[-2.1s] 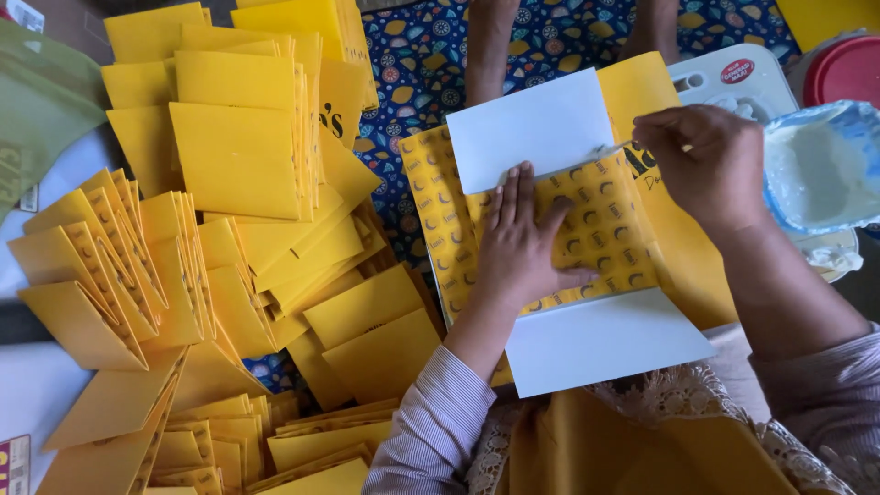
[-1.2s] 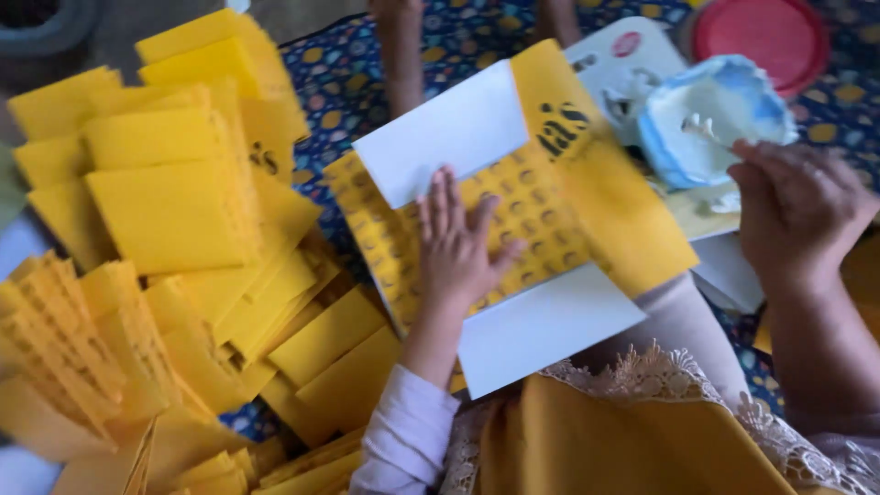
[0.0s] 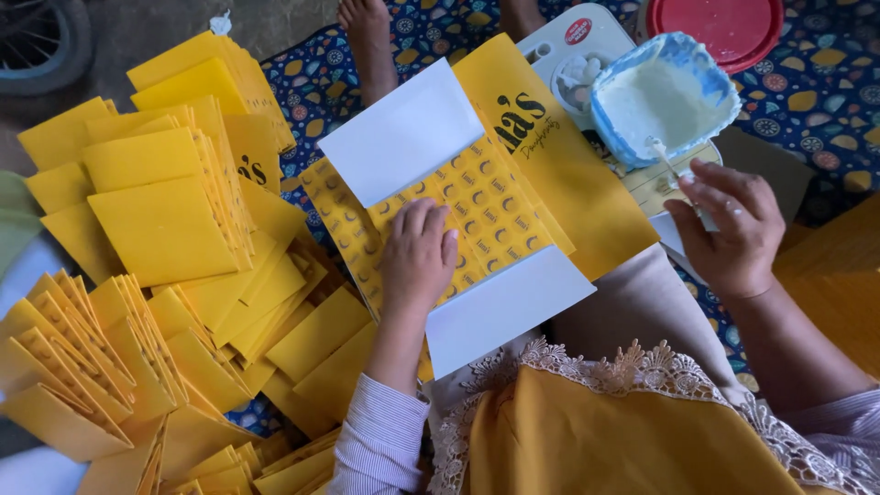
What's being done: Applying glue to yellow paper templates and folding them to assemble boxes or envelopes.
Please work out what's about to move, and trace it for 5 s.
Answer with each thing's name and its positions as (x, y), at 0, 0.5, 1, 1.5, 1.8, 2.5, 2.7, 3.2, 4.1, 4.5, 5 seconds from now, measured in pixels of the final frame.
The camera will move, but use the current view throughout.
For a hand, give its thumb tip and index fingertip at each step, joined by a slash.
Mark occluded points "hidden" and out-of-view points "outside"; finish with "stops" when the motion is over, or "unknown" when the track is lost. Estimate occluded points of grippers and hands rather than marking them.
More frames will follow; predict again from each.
yellow paper box template with white flaps: (457, 220) (457, 222) (457, 224) (455, 222) (452, 218) (453, 238) (452, 239) (452, 238) (460, 234) stops
left hand: (452, 230)/(443, 210) (452, 229)/(443, 209) (452, 231)/(443, 211) (455, 245)/(439, 214) (455, 247)/(438, 212) (444, 245)/(441, 220) (449, 252)/(451, 252) (424, 239)/(394, 186) (429, 224)/(382, 192) (430, 218)/(379, 193) (489, 288)/(467, 218)
right hand: (669, 197)/(685, 181) (670, 177)/(677, 184) (666, 174)/(681, 145) (669, 171)/(670, 154) (637, 200)/(650, 203) (366, 192)/(405, 183) (374, 201)/(407, 200) (420, 262)/(396, 195) (455, 214)/(463, 148) (462, 191)/(477, 136) (584, 209)/(532, 162)

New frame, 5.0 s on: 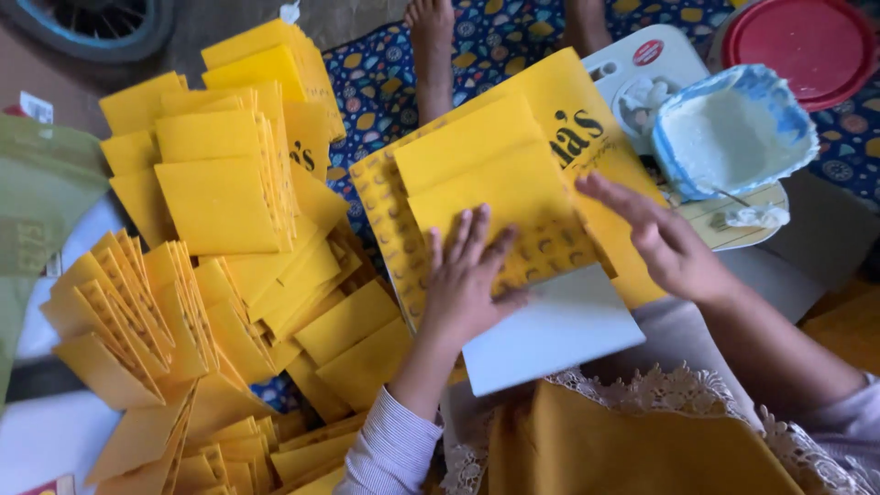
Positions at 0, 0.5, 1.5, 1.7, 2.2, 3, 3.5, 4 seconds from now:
thin glue applicator stick: (729, 195) (729, 195) (764, 156) (751, 166) (743, 201) (597, 185) (598, 205) (615, 249)
yellow paper box template with white flaps: (506, 241) (497, 180) (498, 176) (498, 178) (498, 173) (485, 170) stops
left hand: (528, 299)/(515, 226) (523, 216)/(523, 173) (546, 228)/(523, 172) (545, 228)/(522, 172) (547, 226)/(524, 170) (546, 232)/(518, 172) (544, 231)/(516, 174) (512, 203)/(515, 172)
right hand: (646, 234)/(593, 179) (576, 305)/(568, 239) (812, 158)/(821, 164) (805, 162)/(808, 165) (766, 227)/(780, 228) (621, 181)/(622, 180) (631, 206)/(632, 209) (648, 256)/(647, 251)

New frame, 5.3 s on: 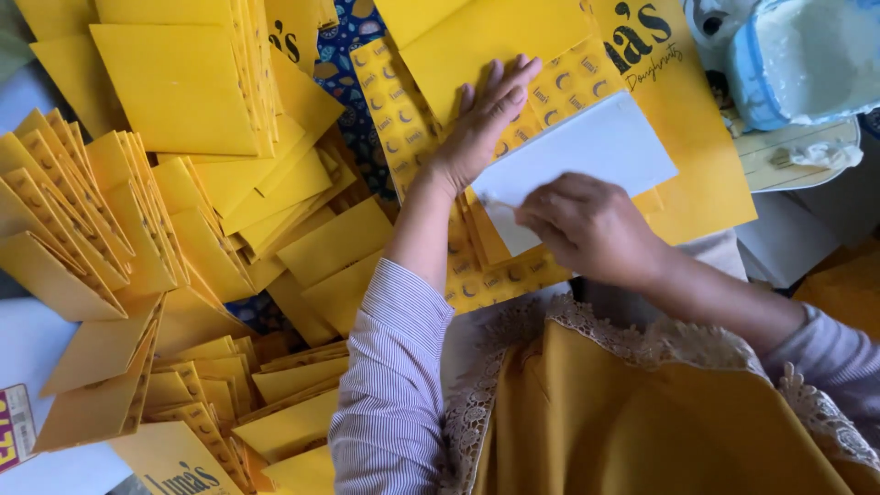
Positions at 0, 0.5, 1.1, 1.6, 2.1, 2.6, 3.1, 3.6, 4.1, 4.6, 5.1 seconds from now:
thin glue applicator stick: (502, 205) (548, 250) (683, 180) (649, 117) (857, 124) (848, 134) (832, 118) (847, 108) (863, 106) stops
yellow paper box template with white flaps: (525, 89) (531, 86) (530, 86) (528, 87) (532, 85) (547, 100) (549, 100) (549, 101) (549, 101) (551, 106) (532, 97)
left hand: (515, 94)/(539, 60) (557, 132)/(547, 68) (547, 150)/(564, 109) (545, 154)/(565, 108) (546, 152)/(563, 111) (553, 169)/(574, 131) (540, 143)/(560, 110) (544, 146)/(558, 114) (546, 146)/(553, 116) (526, 68)/(546, 49) (522, 26)/(535, 5)
right hand: (528, 219)/(526, 211) (588, 269)/(586, 258) (722, 192)/(725, 187) (689, 117)/(688, 117) outside (802, 192)/(868, 159) (849, 168)/(857, 162) (831, 162)/outside (849, 170)/(875, 180) (587, 269)/(569, 176) (545, 227)/(537, 128)

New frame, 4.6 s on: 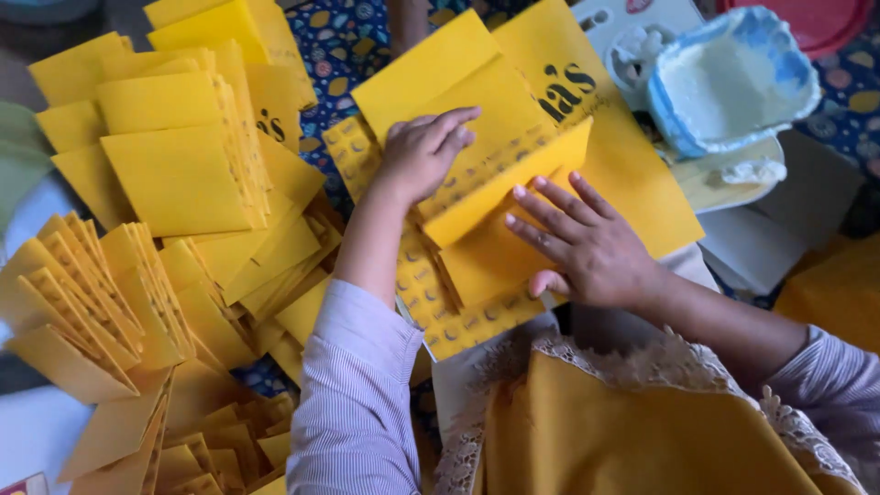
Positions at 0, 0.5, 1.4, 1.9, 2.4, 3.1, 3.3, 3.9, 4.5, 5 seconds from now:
yellow paper box template with white flaps: (484, 162) (467, 155) (465, 159) (473, 157) (470, 160) (477, 154) (477, 153) (479, 157) (483, 156) (501, 212)
left hand: (462, 132)/(478, 114) (449, 102)/(462, 81) (472, 180)/(439, 147) (475, 193)/(421, 151) (467, 199)/(423, 154) (481, 217)/(410, 152) (481, 216)/(408, 153) (484, 221)/(408, 156) (461, 196)/(397, 159) (484, 201)/(440, 162)
right hand: (533, 301)/(505, 220) (498, 267)/(479, 180) (483, 190)/(465, 131) (486, 161)/(507, 104) (465, 211)/(460, 140) (489, 191)/(510, 111) (500, 171)/(515, 109) (482, 125)/(490, 77) (515, 104)/(529, 57) (492, 209)/(503, 129)

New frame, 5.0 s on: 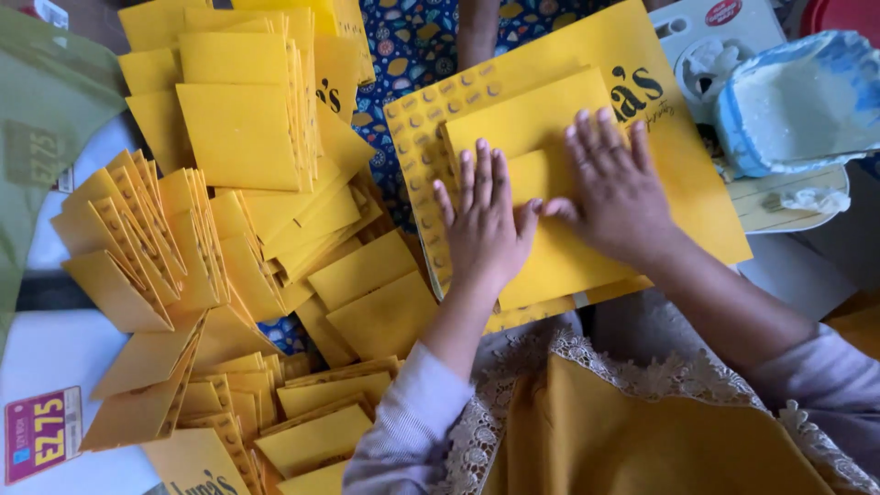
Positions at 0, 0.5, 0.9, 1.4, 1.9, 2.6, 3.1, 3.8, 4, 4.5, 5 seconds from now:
yellow paper box template with white flaps: (553, 213) (564, 182) (557, 188) (453, 201) (319, 272) (326, 279) stops
yellow paper box template with white flaps: hidden hidden hidden (521, 137) (506, 176) (517, 179) (493, 173) (555, 216) (549, 201) (557, 198) (515, 199)
left hand: (535, 199)/(497, 153) (472, 187)/(434, 148) (491, 242)/(436, 199) (374, 285)/(354, 241) (325, 288)/(262, 281) (511, 253)/(446, 194) (408, 184)/(426, 151) (520, 186)/(518, 144) (454, 99)/(460, 85) (540, 132)/(491, 101) (403, 225)/(426, 173)
right hand: (543, 208)/(568, 130) (703, 126)/(678, 83) (593, 214)/(616, 147) (546, 215)/(512, 159) (556, 197)/(549, 176) (563, 184)/(560, 166) (587, 162)/(597, 129) (580, 287)/(588, 253) (586, 288)/(584, 263) (552, 294)/(532, 255) (527, 314)/(506, 263)

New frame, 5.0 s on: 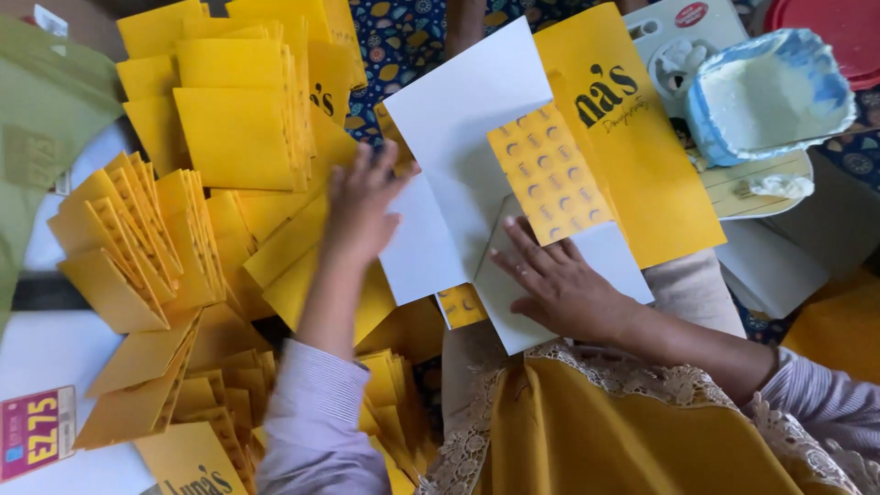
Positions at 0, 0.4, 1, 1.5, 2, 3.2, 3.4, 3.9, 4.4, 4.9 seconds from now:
yellow paper box template with white flaps: (502, 190) (534, 188) (539, 171) (567, 167) (542, 174) (518, 167) (520, 170) (527, 170) stops
grey cardboard insert: hidden hidden hidden outside outside (522, 169) (523, 173) (526, 171) stops
left hand: (394, 218)/(415, 167) (461, 210)/(448, 186) (540, 250)/(501, 189) (547, 266)/(498, 195) (540, 273)/(473, 200) (498, 242)/(478, 208) (496, 245)/(479, 212) (476, 238)/(476, 211) (478, 230)/(481, 212) (558, 227)/(526, 197)
right hand: (517, 304)/(495, 254) (580, 223)/(619, 135) (724, 263)/(721, 256) (827, 242)/(828, 224) outside (590, 171)/(584, 143) (589, 172)/(583, 144) (592, 176)/(581, 145) (590, 183)/(588, 145) (598, 182)/(589, 151)

